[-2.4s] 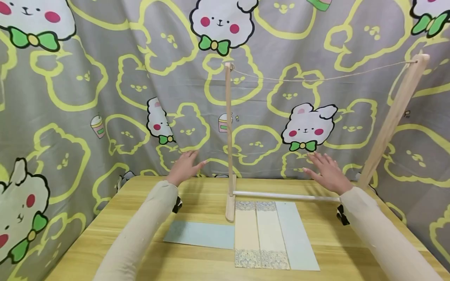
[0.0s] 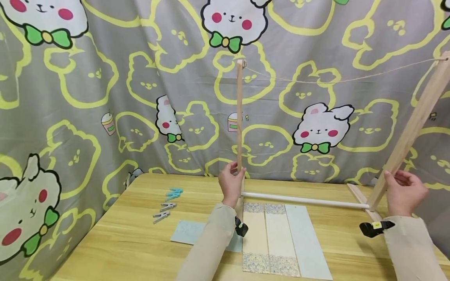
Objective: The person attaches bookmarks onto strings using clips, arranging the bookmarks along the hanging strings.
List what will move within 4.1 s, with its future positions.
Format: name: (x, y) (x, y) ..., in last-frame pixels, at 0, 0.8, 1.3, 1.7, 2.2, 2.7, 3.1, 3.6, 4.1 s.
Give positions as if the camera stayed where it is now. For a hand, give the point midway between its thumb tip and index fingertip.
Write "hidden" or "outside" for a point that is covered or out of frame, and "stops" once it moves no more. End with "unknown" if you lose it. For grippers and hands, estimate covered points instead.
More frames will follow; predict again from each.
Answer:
wooden rack with string: (305, 201) (298, 199) (292, 199) (283, 197) (272, 197) (264, 195) (260, 195) (256, 195) (250, 195)
left hand: (243, 165) (237, 166) (229, 166) (221, 166) (210, 166) (203, 166) (198, 165) (192, 166) (187, 166)
right hand: (395, 171) (386, 172) (376, 171) (363, 172) (348, 170) (339, 169) (332, 168) (326, 168) (319, 167)

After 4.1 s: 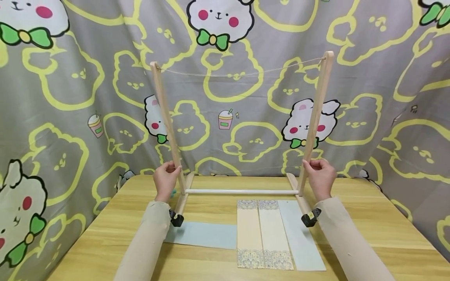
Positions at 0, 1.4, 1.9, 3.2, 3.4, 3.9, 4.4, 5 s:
left hand: (178, 166) (173, 171) (161, 179) (145, 204) (147, 210) (148, 217) stops
right hand: (309, 162) (306, 168) (309, 181) (305, 229) (306, 232) (304, 236) (304, 240) (310, 247)

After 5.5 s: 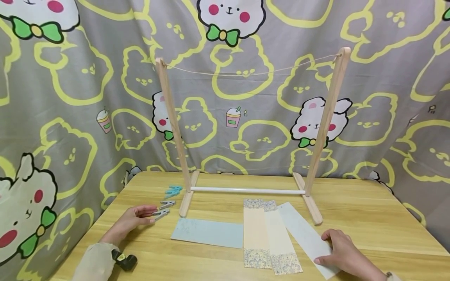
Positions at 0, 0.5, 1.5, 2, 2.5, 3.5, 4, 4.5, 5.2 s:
plain pale blue bookmark: (308, 238) (308, 239) (311, 238) (314, 234) (315, 219) (293, 188) (279, 175) (283, 157) (284, 139)
gray clothespin clip: (161, 213) (161, 213) (161, 212) (162, 212) (162, 209) (165, 191) (182, 180) (195, 171) (219, 148)
left hand: (155, 215) (154, 216) (157, 218) (157, 218) (156, 211) (159, 184) (176, 176) (192, 162) (218, 139)
right hand: (320, 251) (317, 246) (322, 240) (326, 233) (331, 220) (311, 193) (298, 184) (298, 169) (299, 152)

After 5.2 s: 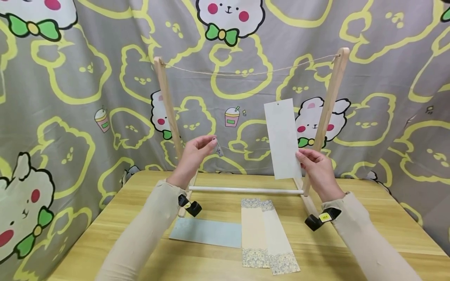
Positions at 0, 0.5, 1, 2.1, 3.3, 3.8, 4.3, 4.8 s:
plain pale blue bookmark: (283, 139) (284, 128) (285, 117) (289, 108) (289, 106) (288, 107) stops
gray clothespin clip: (218, 148) (233, 121) (246, 105) (278, 57) (286, 61) (284, 66) (284, 69) (285, 70)
left hand: (217, 139) (233, 114) (253, 96) (286, 40) (291, 42) (290, 49) (290, 52) (291, 54)
right hand: (297, 152) (299, 141) (300, 131) (302, 123) stops

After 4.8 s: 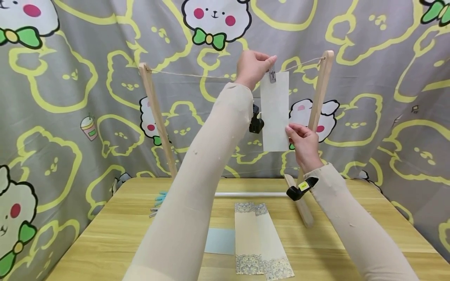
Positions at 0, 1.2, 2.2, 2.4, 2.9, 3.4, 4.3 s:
left hand: (277, 57) (251, 78) (198, 133) (189, 142) (171, 159) (160, 179) (146, 199)
right hand: (289, 125) (287, 133) (280, 161) (281, 171) (284, 193) (288, 212) (277, 234)

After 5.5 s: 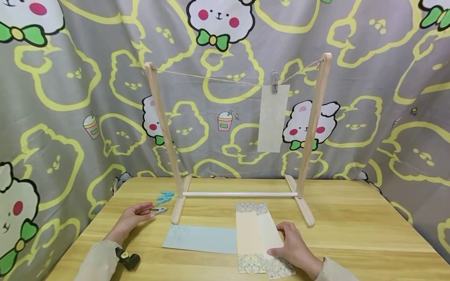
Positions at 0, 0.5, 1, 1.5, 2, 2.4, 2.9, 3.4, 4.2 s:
cream bookmark with patterned ends: (271, 240) (271, 238) (273, 237) (277, 236) (279, 229) (276, 218) (266, 204) (254, 188) (247, 173)
gray clothespin clip: (160, 211) (159, 211) (159, 210) (160, 207) (157, 206) (165, 198) (172, 186) (186, 177) (197, 153)
left hand: (152, 211) (153, 214) (154, 213) (154, 207) (154, 199) (160, 190) (168, 178) (186, 168) (199, 144)
right hand: (272, 242) (278, 242) (282, 236) (284, 234) (290, 226) (287, 217) (279, 206) (267, 193) (260, 180)

